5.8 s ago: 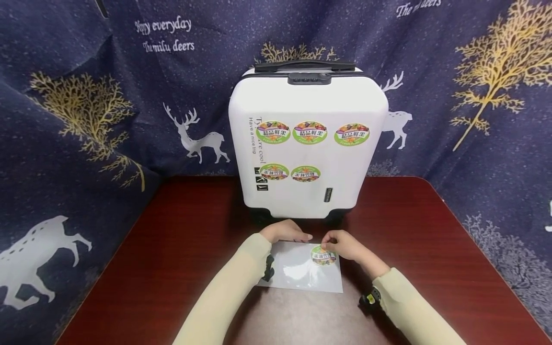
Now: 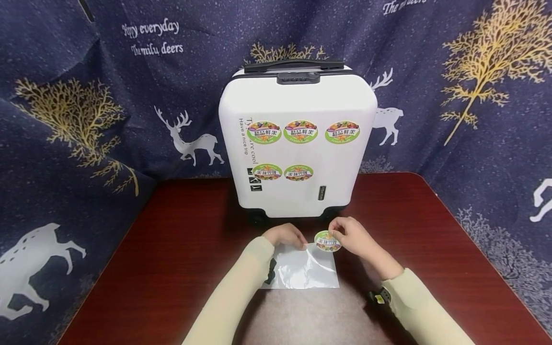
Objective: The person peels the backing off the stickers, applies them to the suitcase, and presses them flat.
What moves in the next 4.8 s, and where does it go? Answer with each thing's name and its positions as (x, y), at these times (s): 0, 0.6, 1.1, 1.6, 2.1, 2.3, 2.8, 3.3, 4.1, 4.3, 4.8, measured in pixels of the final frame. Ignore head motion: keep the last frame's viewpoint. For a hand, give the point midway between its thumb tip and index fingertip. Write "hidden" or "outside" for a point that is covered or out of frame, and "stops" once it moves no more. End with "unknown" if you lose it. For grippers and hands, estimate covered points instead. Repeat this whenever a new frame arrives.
oval green fruit sticker: (328, 241) (333, 224) (333, 214) (335, 203) (332, 197) (332, 194) (331, 186) (333, 178) stops
right hand: (331, 234) (336, 216) (336, 207) (337, 197) (337, 191) (338, 188) (337, 181) (337, 174) (335, 170) stops

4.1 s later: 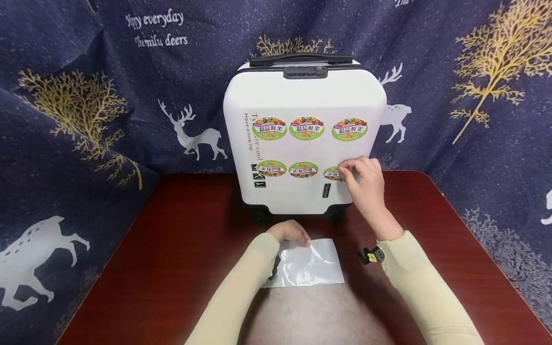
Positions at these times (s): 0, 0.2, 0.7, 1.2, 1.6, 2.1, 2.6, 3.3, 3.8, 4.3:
right hand: (341, 168) (341, 166) (341, 165) (343, 164) (344, 164) (345, 163) (346, 164) (340, 197) (332, 235) (331, 248)

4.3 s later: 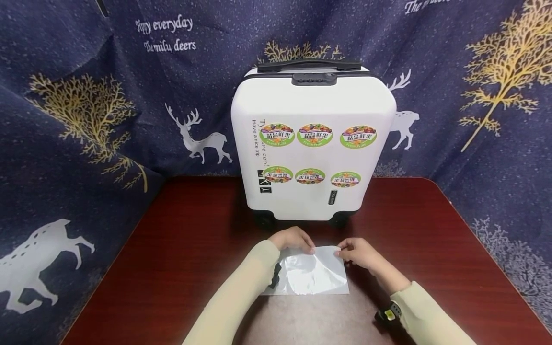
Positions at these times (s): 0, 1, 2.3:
glossy white backing sheet: (305, 270) (308, 268) (304, 256)
left hand: (313, 253) (312, 252) (266, 247)

